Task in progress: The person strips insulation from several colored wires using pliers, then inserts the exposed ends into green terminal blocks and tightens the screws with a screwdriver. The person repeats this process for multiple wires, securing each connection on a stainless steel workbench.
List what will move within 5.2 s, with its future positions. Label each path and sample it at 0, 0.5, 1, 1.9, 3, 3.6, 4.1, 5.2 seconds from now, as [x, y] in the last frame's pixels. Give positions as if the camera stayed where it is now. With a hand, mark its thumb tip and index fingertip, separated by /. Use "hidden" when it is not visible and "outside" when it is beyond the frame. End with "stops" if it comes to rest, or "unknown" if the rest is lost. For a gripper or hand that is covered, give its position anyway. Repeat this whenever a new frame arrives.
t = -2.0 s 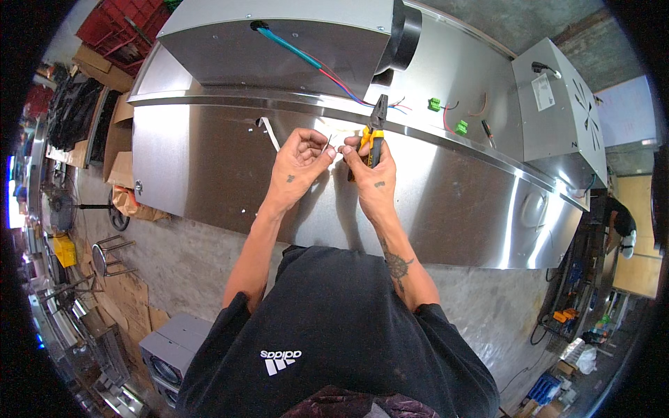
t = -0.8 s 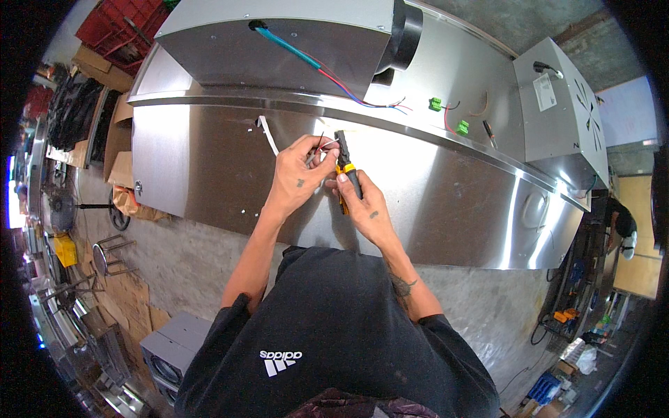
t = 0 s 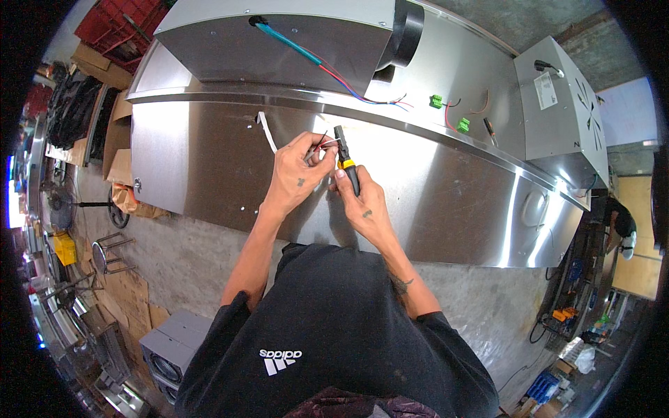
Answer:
yellow and black pliers: [346, 164] [347, 163] [346, 163] [351, 153] [364, 121] [362, 154] [339, 167] [340, 171]
left hand: [332, 151]/[328, 145] [332, 150]/[328, 142] [331, 149]/[326, 142] [335, 148]/[304, 157] [328, 151]/[323, 142] [325, 142]/[324, 141] [322, 153]/[319, 148] [323, 169]/[322, 153]
right hand: [339, 173]/[341, 183] [338, 171]/[342, 183] [337, 170]/[343, 180] [340, 162]/[339, 170] [338, 135]/[350, 140] [335, 165]/[342, 157] [336, 175]/[330, 179] [336, 181]/[331, 184]

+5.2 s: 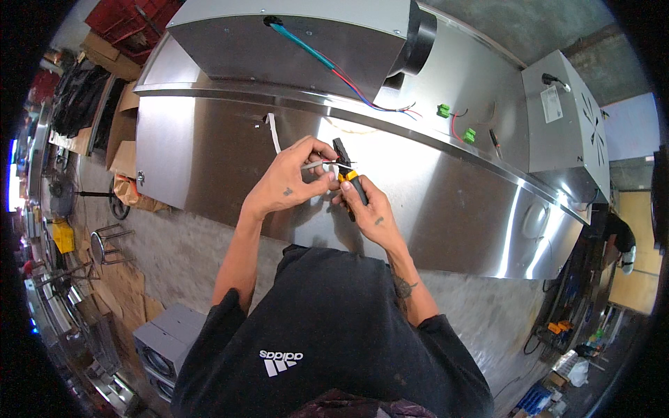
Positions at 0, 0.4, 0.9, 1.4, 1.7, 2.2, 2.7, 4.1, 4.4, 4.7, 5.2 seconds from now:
yellow and black pliers: [348, 176] [345, 176] [345, 171] [345, 170] [345, 168] [348, 168] [347, 167] [378, 171] [513, 144] [518, 145] [517, 153]
white cable with colored wire ends: [278, 148] [281, 149] [280, 148] [279, 148] [279, 147] [280, 147] [283, 149] [281, 139] [272, 134] [274, 142] [276, 142]
left hand: [331, 173]/[331, 157] [330, 161]/[329, 150] [329, 159]/[328, 152] [330, 158]/[328, 151] [331, 156]/[328, 150] [331, 154]/[328, 149] [339, 161]/[328, 156] [331, 144]/[315, 152] [308, 150]/[305, 146] [312, 149]/[312, 143] [319, 146]/[318, 139]
right hand: [343, 185]/[338, 188] [344, 180]/[329, 183] [337, 181]/[336, 189] [337, 179]/[340, 190] [337, 177]/[342, 186] [338, 177]/[345, 188] [337, 178]/[340, 187] [364, 176]/[353, 183] [495, 144]/[499, 150] [509, 147]/[519, 154] [471, 132]/[477, 129]

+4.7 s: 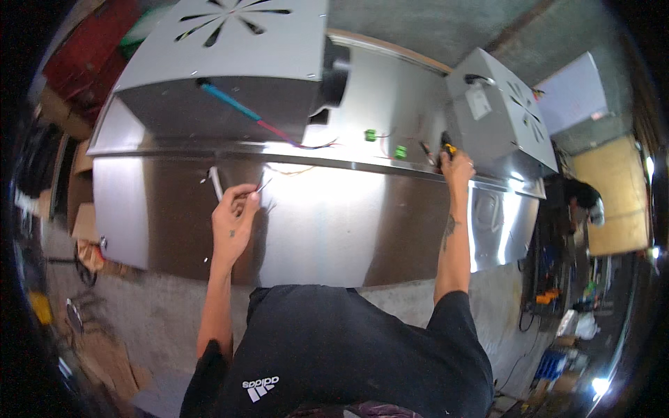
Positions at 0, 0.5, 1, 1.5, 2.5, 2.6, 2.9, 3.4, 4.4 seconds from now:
green terminal block: [400, 153] [401, 153] [343, 187] [295, 195] stops
left hand: [254, 195]/[253, 190] [259, 192]/[258, 185] [262, 196]/[258, 186] [263, 199]/[262, 190] [274, 201]/[274, 198] [275, 201]/[274, 198] [278, 202]/[276, 196] stops
right hand: [443, 153]/[455, 157] [402, 149]/[408, 145] [353, 172]/[343, 174] [278, 189]/[275, 189] [303, 195]/[293, 184] [303, 194]/[293, 185] [304, 186]/[295, 186] stops

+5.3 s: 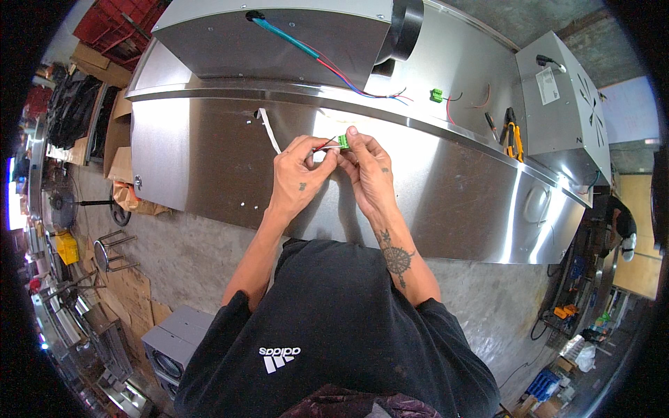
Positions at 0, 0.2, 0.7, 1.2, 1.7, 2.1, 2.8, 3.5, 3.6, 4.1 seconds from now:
small black screwdriver: [490, 123] [490, 123] [490, 123] [490, 123] [490, 123] [490, 121] [368, 122] [355, 126] [353, 126] [347, 133]
right hand: [356, 131]/[347, 137] [353, 132]/[346, 137] [353, 129]/[347, 136] [352, 129]/[343, 137] [368, 128]/[358, 133] [494, 121]/[502, 113] [360, 134]/[377, 103] [347, 141]/[358, 111] [345, 142]/[355, 113] [348, 145]/[348, 119]

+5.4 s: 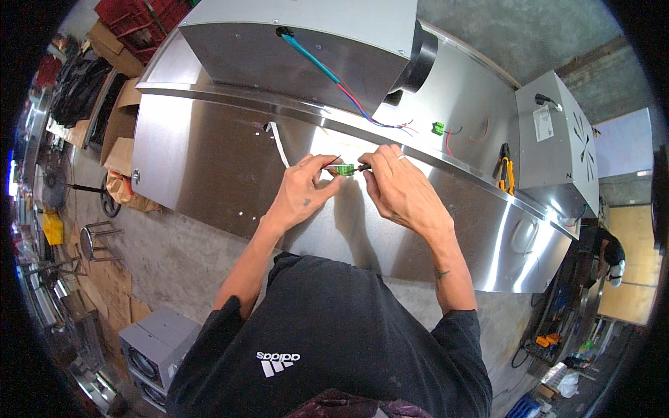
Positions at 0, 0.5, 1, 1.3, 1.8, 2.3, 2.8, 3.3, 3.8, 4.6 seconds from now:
small black screwdriver: [365, 167] [359, 172] [360, 170] [360, 173] [360, 175] [362, 173] [355, 177] [358, 171] [369, 165] [369, 169]
left hand: [339, 180]/[335, 159] [341, 184]/[338, 162] [340, 182]/[338, 160] [340, 184]/[339, 162] [341, 184]/[338, 163] [340, 184]/[338, 162] [339, 186]/[337, 165] [341, 183]/[336, 164] [333, 169]/[328, 159] [330, 154]/[328, 146]
right hand: [364, 174]/[366, 161] [366, 176]/[372, 166] [366, 176]/[374, 168] [366, 175]/[374, 171] [365, 176]/[374, 171] [365, 180]/[373, 174] [357, 183]/[368, 177] [369, 167]/[369, 155] [353, 153]/[347, 165] [353, 157]/[349, 168]

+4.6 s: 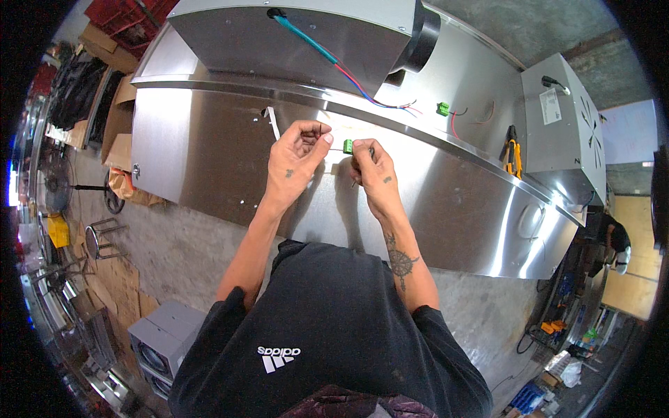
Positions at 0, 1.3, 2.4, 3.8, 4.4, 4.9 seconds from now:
white cable with colored wire ends: [277, 135] [277, 145] [281, 147] [276, 153] stops
small black screwdriver: [371, 153] [372, 149] [373, 150] [377, 132] [364, 141] [357, 154]
left hand: [330, 137]/[328, 130] [332, 152]/[328, 142] [336, 149]/[332, 140] [344, 159]/[341, 139] [341, 159]/[340, 140] [341, 166]/[342, 147]
right hand: [355, 139]/[351, 152] [356, 138]/[353, 148] [356, 137]/[351, 144] [365, 140]/[376, 117] [357, 149]/[360, 129] [364, 156]/[365, 147]

